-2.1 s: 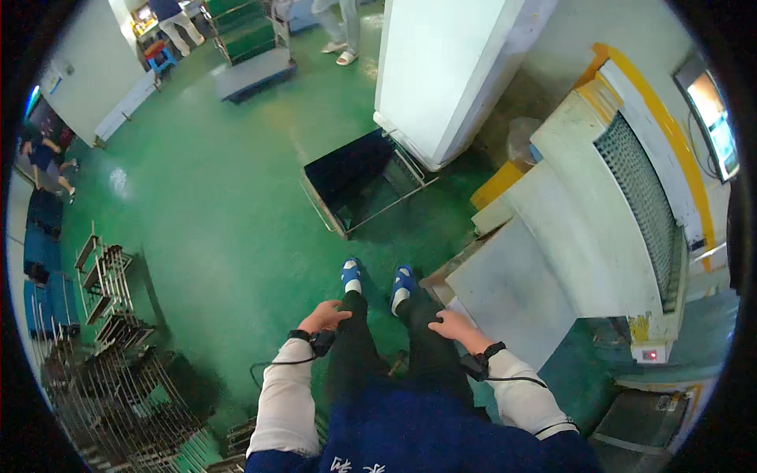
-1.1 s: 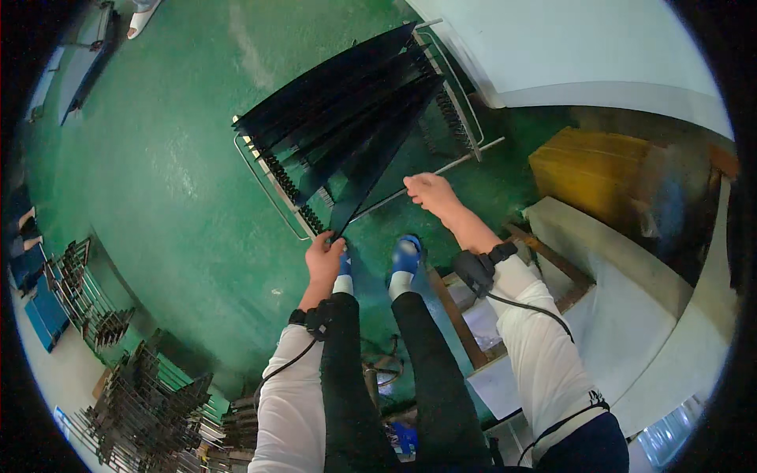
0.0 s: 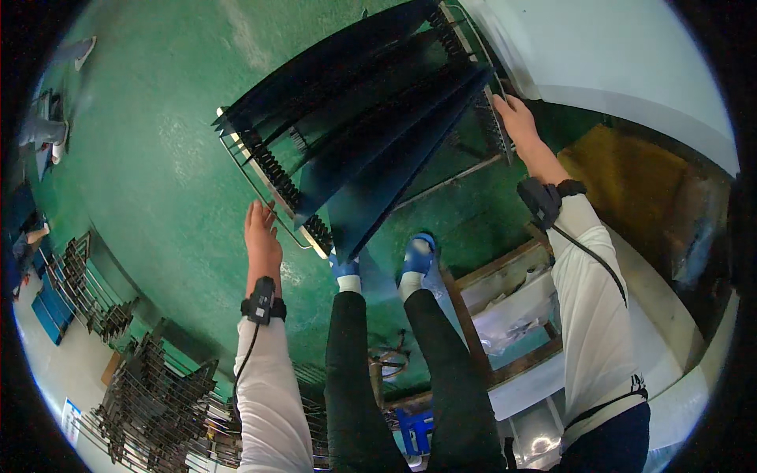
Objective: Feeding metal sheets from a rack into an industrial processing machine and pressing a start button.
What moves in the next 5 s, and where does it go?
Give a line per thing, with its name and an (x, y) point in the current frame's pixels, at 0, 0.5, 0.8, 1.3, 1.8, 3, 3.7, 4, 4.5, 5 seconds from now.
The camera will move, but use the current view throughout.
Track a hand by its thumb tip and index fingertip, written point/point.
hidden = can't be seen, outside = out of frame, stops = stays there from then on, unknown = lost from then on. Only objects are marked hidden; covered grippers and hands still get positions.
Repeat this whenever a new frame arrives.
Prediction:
metal wire rack of dark sheets: (361, 136) (355, 175) (354, 230) (316, 252) (383, 349) (606, 372) (623, 381) (614, 373) (623, 378) (615, 373)
left hand: (256, 203)/(256, 203) (237, 218)/(248, 221) (231, 261)/(240, 262) (204, 293)/(215, 292) (151, 291)/(164, 293) (625, 331)/(621, 330) (623, 323)/(617, 324) (623, 329)/(616, 329) (627, 320)/(620, 322) (606, 306)/(600, 307)
right hand: (496, 96)/(500, 98) (485, 152)/(490, 167) (480, 197)/(482, 217) (479, 222)/(479, 247) (561, 320)/(539, 342) (571, 382)/(564, 387) (580, 402)/(590, 392) (564, 383)/(566, 378) (591, 391)/(595, 387) (583, 393)/(587, 389)

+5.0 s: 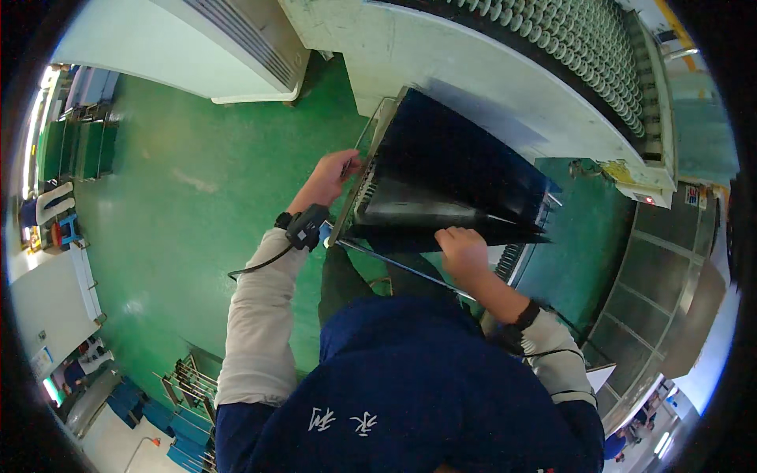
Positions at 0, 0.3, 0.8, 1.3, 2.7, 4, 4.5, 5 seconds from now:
metal wire rack of dark sheets: (444, 193) (441, 189) (448, 198) (445, 200) (460, 185) stops
blue metal sheet: hidden hidden hidden hidden (466, 242) (450, 243) (462, 244) (486, 246)
left hand: (354, 151)/(357, 155) (351, 155)/(357, 157) (341, 179)/(347, 179) (353, 181)/(352, 185) (292, 256)/(294, 252) (277, 276)/(281, 272) (288, 278)/(292, 275) (345, 285)/(346, 279)
right hand: (445, 248)/(443, 240) (437, 245)/(434, 238) (474, 250)/(477, 240) (537, 251)/(524, 256) (476, 262)/(481, 239) (490, 255)/(485, 245) (496, 258)/(492, 253) (508, 261)/(506, 258)

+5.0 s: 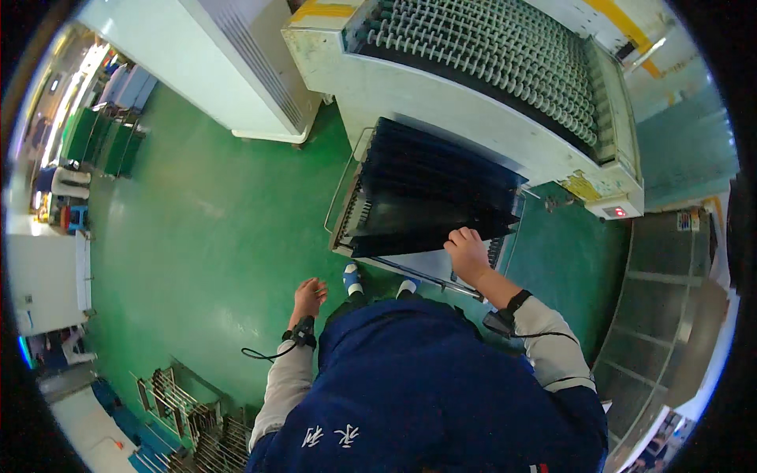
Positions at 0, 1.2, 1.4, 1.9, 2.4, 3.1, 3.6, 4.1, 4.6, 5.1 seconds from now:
blue metal sheet: (432, 239) (449, 227) (445, 202) (468, 164) (491, 172) (493, 170) (482, 169) (480, 133) (483, 132) (476, 136)
blue metal sheet: (434, 231) (451, 223) (448, 199) (473, 162) (497, 170) (497, 170) (485, 168) (484, 132) (487, 131) (480, 135)
left hand: (314, 280)/(317, 277) (350, 276)/(354, 274) (373, 272)/(379, 272) (420, 272)/(418, 260) (419, 259)/(419, 254) (414, 251)/(411, 249) (403, 247)/(400, 243) (391, 198)/(397, 199) (393, 200)/(397, 196) (388, 208)/(391, 203)
right hand: (453, 253)/(452, 250) (486, 243)/(490, 241) (520, 221)/(528, 217) (544, 190)/(538, 185) (546, 195)/(538, 191) (553, 234)/(544, 226) (506, 264)/(497, 267) (525, 220)/(518, 214) (529, 226)/(523, 220) (521, 230)/(515, 224)

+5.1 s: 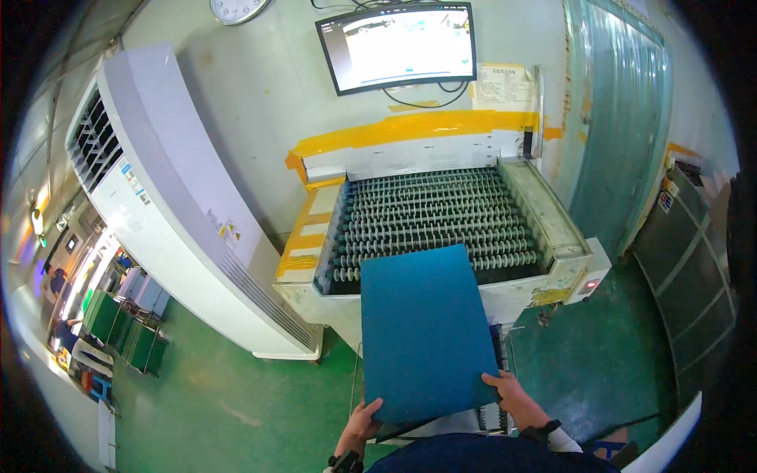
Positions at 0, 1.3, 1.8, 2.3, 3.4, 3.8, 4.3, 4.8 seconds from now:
blue metal sheet: (426, 332) (438, 331) (438, 326) (435, 326) (468, 320) (489, 319) (501, 318) (502, 322)
blue metal sheet: (427, 331) (440, 330) (439, 325) (437, 325) (470, 320) (490, 319) (502, 319) (504, 322)
left hand: (382, 401)/(385, 397) (391, 404)/(388, 397) (388, 396)/(390, 391) (387, 397)/(389, 391) (416, 385)/(409, 384) (416, 371)/(413, 374) (422, 384)/(423, 377) (446, 380)/(441, 383)
right hand: (484, 376)/(483, 372) (492, 375)/(491, 373) (492, 370)/(489, 369) (491, 370)/(488, 369) (513, 358)/(508, 358) (536, 356)/(531, 355) (549, 363)/(542, 363) (542, 369)/(535, 371)

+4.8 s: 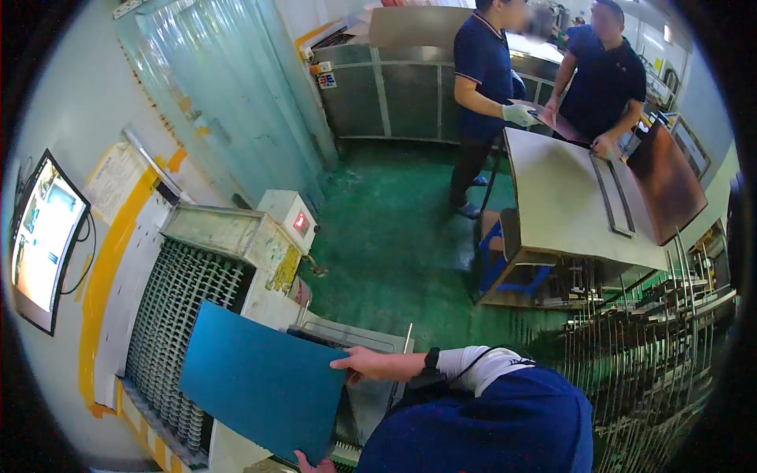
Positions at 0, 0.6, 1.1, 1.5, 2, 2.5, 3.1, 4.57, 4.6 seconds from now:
blue metal sheet: (263, 381) (263, 376) (261, 375) (262, 374) (263, 375) (264, 372) (262, 378) (271, 422) (271, 422)
left hand: (300, 453)/(308, 449) (301, 446)/(321, 447) (292, 446)/(312, 448) (295, 444)/(311, 441) (310, 449)/(293, 444) (292, 443)/(302, 440) (287, 452)/(308, 451) outside outside
right hand: (332, 364)/(334, 366) (333, 354)/(336, 355) (331, 354)/(334, 355) (332, 354)/(334, 354) (336, 347)/(337, 346) (336, 352)/(338, 352) (330, 355)/(329, 354) (318, 415)/(315, 406) (317, 415)/(314, 407)

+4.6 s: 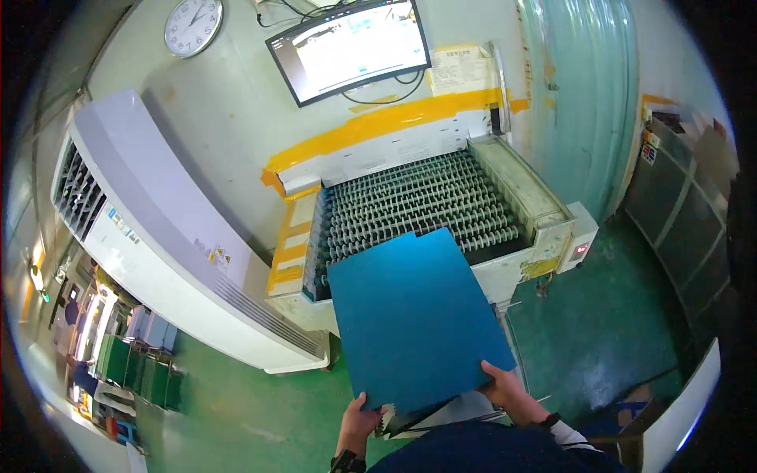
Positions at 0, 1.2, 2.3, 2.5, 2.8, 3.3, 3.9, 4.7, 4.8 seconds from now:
blue metal sheet: (400, 325) (383, 262) (379, 224) stops
blue metal sheet: (440, 310) (483, 242) (460, 208) stops
left hand: (364, 393)/(371, 386) (332, 318)/(333, 314) (334, 297)/(342, 299) (367, 319)/(374, 323) (431, 384)/(427, 379) (471, 386)/(473, 380) (468, 385)/(462, 385) (476, 388)/(472, 384) (477, 388)/(473, 384)
right hand: (484, 364)/(483, 357) (495, 282)/(497, 280) (477, 256)/(476, 263) (489, 262)/(485, 269) (535, 275)/(530, 280) (598, 266)/(593, 271) (602, 247)/(594, 256) stops

